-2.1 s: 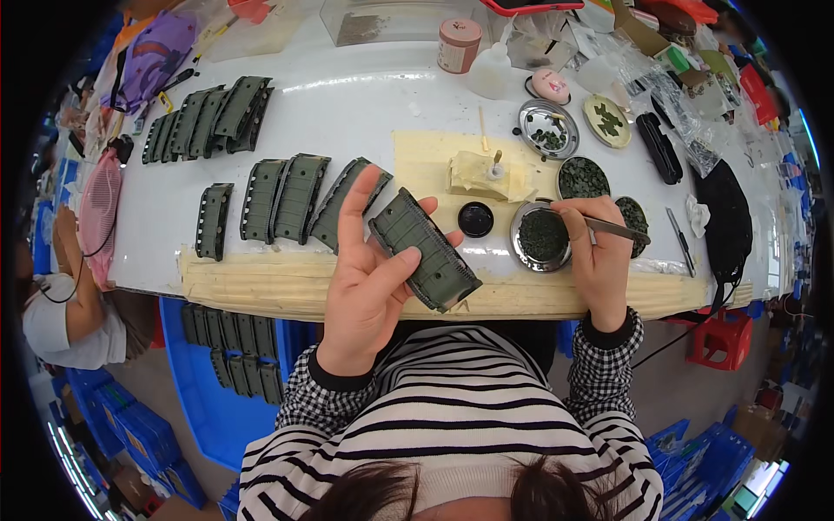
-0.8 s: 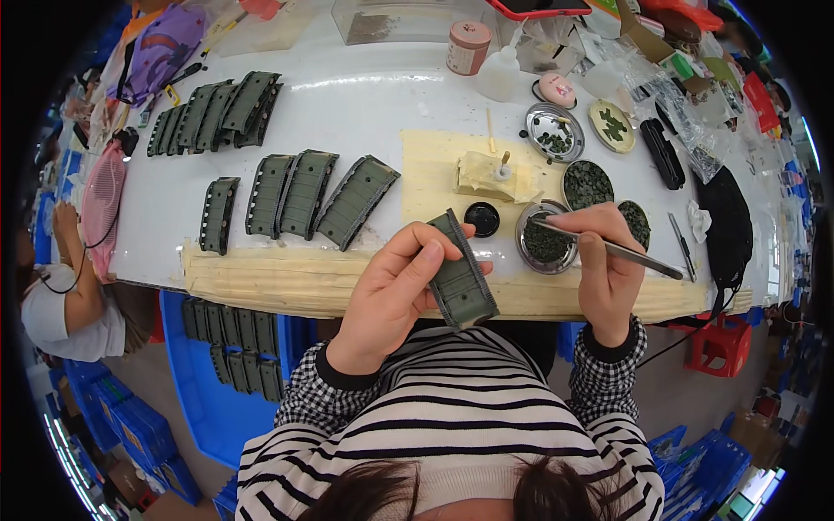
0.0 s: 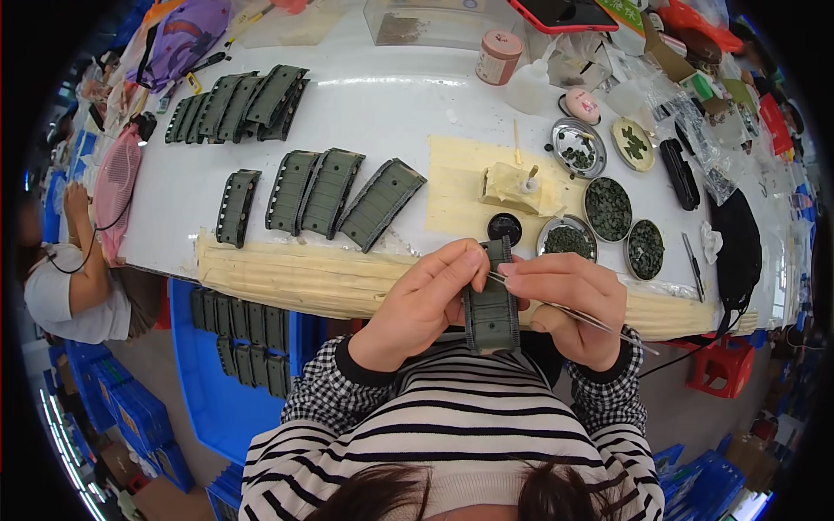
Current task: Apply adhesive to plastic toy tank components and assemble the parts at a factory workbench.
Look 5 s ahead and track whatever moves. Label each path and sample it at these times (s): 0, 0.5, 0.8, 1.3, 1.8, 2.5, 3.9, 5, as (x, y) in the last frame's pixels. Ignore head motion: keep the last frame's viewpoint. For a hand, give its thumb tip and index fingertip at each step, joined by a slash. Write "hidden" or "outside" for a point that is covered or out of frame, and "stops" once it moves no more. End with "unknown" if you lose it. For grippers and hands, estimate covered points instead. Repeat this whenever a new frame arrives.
green toy tank hull: (491, 300) (492, 301) (492, 302) (490, 304) (423, 257) (399, 237) (425, 226) (430, 224)
metal tweezers: (576, 314) (567, 323) (563, 327) (559, 326) (581, 265) (571, 258) (562, 308) (557, 335)
left hand: (469, 246)/(476, 283) (470, 246)/(477, 283) (470, 247)/(479, 284) (469, 248)/(481, 284) (416, 265)/(399, 187) (374, 229)/(397, 193) (398, 213)/(432, 180) (400, 218)/(431, 176)
right hand: (515, 328)/(514, 281) (506, 333)/(503, 286) (504, 335)/(500, 288) (506, 320)/(500, 290) (541, 243)/(537, 236) (528, 239)/(526, 233) (514, 290)/(497, 273) (498, 309)/(491, 287)

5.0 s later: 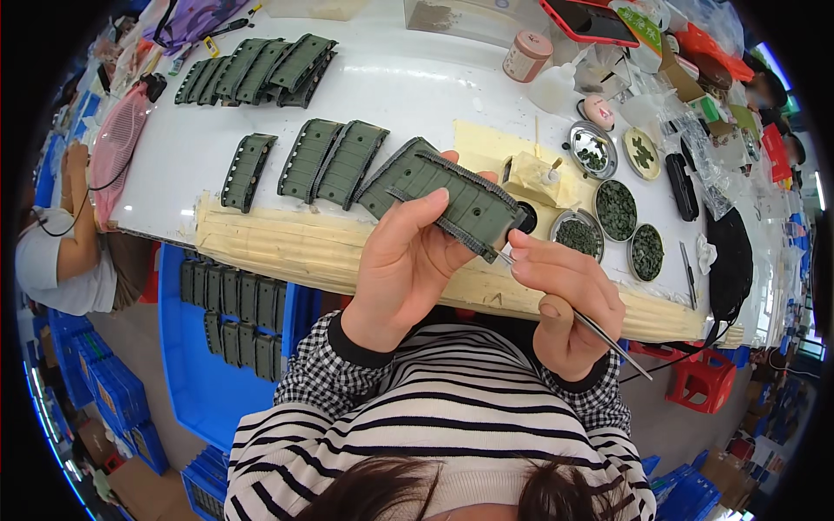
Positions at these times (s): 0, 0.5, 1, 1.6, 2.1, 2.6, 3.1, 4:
green toy tank hull: (456, 202) (455, 207) (452, 208) (479, 201) (483, 203) (486, 210) (479, 229) (475, 228)
metal tweezers: (579, 317) (580, 317) (575, 314) (622, 317) (607, 323) (606, 324) (599, 328) (591, 323)
left hand: (429, 191)/(460, 157) (430, 197)/(455, 158) (424, 196)/(450, 158) (404, 166)/(490, 175) (418, 171)/(502, 196) (428, 176)/(502, 190) (455, 222)/(455, 147) (453, 225)/(448, 145)
right hand: (520, 289)/(520, 264) (522, 288)/(520, 270) (517, 289)/(516, 264) (631, 330)/(579, 273) (594, 327)/(566, 280) (592, 337)/(565, 281) (563, 321)/(569, 278) (547, 310)/(555, 273)

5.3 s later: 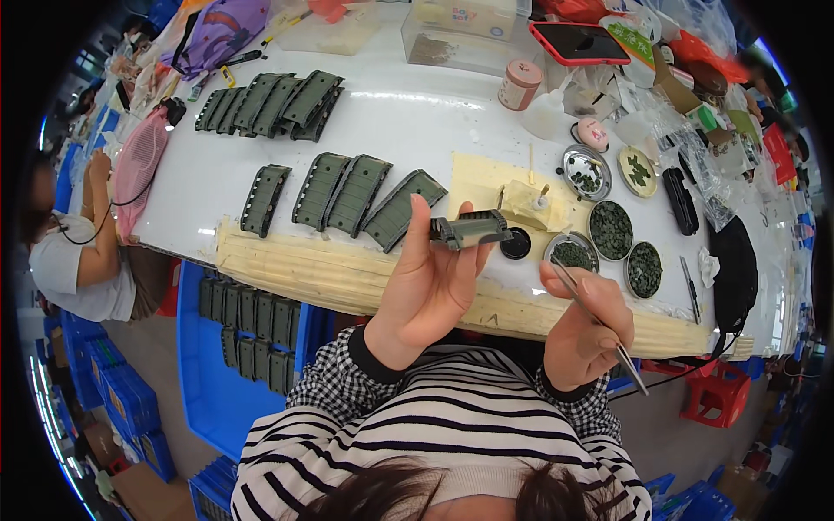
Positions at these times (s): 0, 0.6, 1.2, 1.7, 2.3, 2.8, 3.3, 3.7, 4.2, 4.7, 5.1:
green toy tank hull: (470, 229) (473, 226) (503, 344) (483, 310) (474, 284) (481, 283) (489, 290) (491, 292) (489, 293) (481, 283) (477, 279)
metal tweezers: (599, 326) (564, 320) (596, 325) (647, 286) (626, 255) (640, 247) (601, 309) (569, 335) (546, 349) (676, 292) (660, 278)
left hand: (406, 198)/(470, 199) (419, 202)/(492, 213) (458, 288)/(525, 320) (473, 324)/(501, 278) (481, 295)/(484, 264) (485, 296)/(486, 264) (490, 306)/(490, 274) (487, 309)/(490, 278) (487, 308)/(488, 278) (488, 297)/(488, 265) (485, 294)/(485, 263)
right hand: (604, 346)/(575, 282) (522, 308)/(526, 279) (525, 347)/(579, 326) (639, 243)/(645, 229) (624, 255)/(626, 247) (624, 235)/(628, 224) (538, 279)/(548, 266) (531, 277)/(537, 261) (530, 290)/(530, 264) (666, 271)/(670, 260) (649, 270)/(654, 266)

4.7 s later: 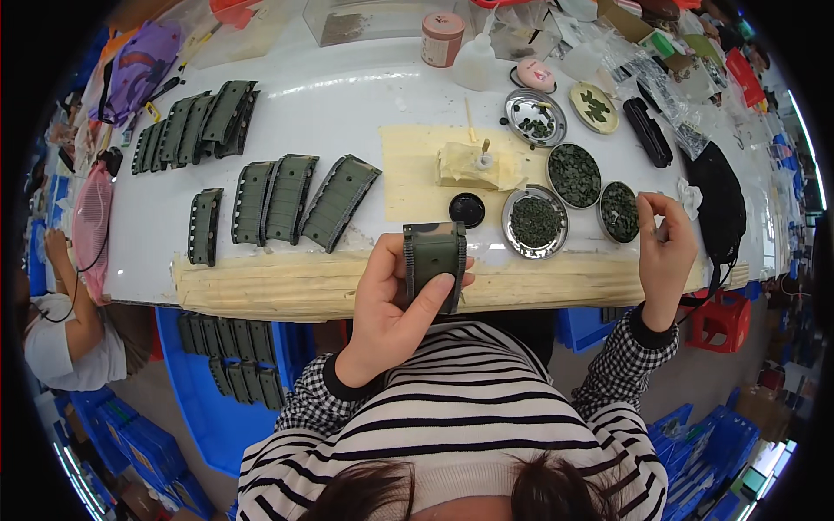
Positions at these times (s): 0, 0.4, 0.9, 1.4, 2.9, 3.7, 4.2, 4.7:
green toy tank hull: (434, 266) (429, 262) (430, 265) (432, 265) (403, 252) (402, 252) (434, 264) (439, 263)
metal tweezers: (659, 232) (639, 219) (633, 213) (657, 224) (506, 315) (505, 323) (483, 323) (479, 338)
left hand: (445, 280)/(439, 244) (441, 277)/(435, 242) (440, 277)/(435, 247) (442, 277)/(436, 245) (418, 263)/(435, 259) (422, 269)/(416, 227) (440, 285)/(414, 205) (441, 284)/(416, 205)
right hand: (644, 210)/(646, 198) (625, 211)/(630, 206) (620, 209)/(627, 204) (639, 208)/(644, 211) (439, 268)/(425, 247) (457, 263)/(458, 245) (462, 257)/(450, 232) (465, 276)/(453, 236)

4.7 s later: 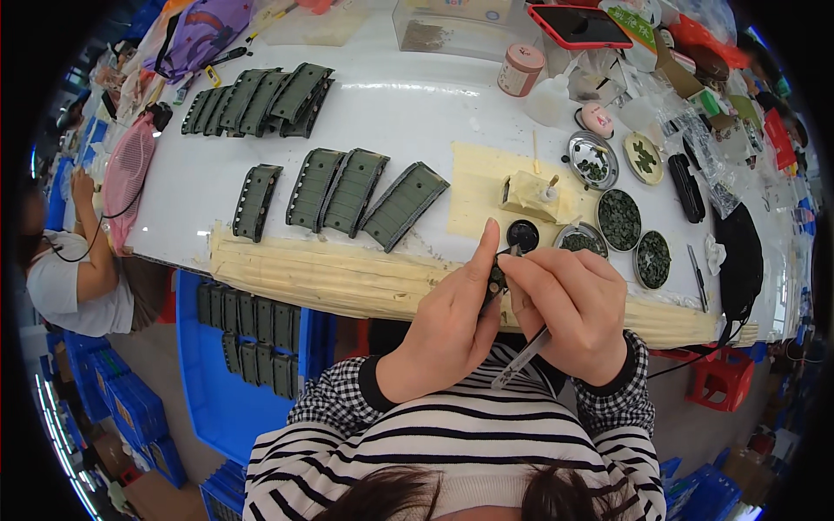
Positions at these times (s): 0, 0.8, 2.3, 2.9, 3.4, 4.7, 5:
green toy tank hull: (495, 280) (480, 281) (477, 307) (470, 300) (461, 272) (478, 275) (472, 277)
metal tweezers: (525, 354) (589, 341) (607, 291) (631, 270) (638, 303) (571, 226) (588, 285)
thin glue applicator stick: (553, 182) (553, 182) (532, 249) (570, 217) (588, 221) (554, 184) (551, 183)
left hand: (490, 300)/(488, 223) (485, 299)/(487, 237) (458, 263)/(506, 258) (449, 258)/(497, 239) (480, 294)/(449, 207) (443, 265)/(487, 237) (439, 269)/(484, 242)
right hand: (520, 296)/(520, 257) (545, 282)/(563, 260) (561, 239)/(552, 227) (595, 212)/(587, 204) (608, 216)/(609, 209) (563, 193)/(564, 178) (537, 256)/(545, 231)

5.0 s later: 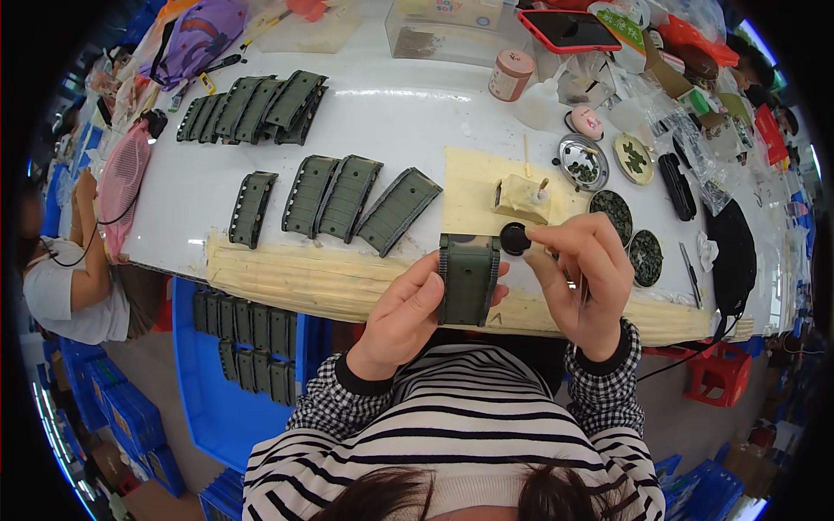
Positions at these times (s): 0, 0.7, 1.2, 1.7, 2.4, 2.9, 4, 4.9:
green toy tank hull: (467, 279) (465, 285) (188, 217) (223, 204) stops
green toy tank hull: (252, 208) (252, 208) (252, 208) (252, 208) (445, 305) (425, 261) (481, 273) (501, 279)
metal tweezers: (581, 284) (571, 298) (613, 304) (601, 308) (530, 351) (629, 308) (623, 252) (581, 328)
left hand: (434, 272)/(478, 245) (432, 278)/(475, 247) (207, 213)/(178, 205) (251, 201)/(220, 191) (437, 336)/(444, 258) (421, 265)/(438, 228) (482, 275)/(493, 276) (483, 250)/(500, 281)
right hand: (530, 258)/(537, 233) (525, 268)/(535, 240) (580, 256)/(583, 248) (567, 264)/(568, 256) (472, 345)/(488, 259) (659, 312)/(601, 246) (596, 240)/(592, 233) (522, 331)/(526, 287)

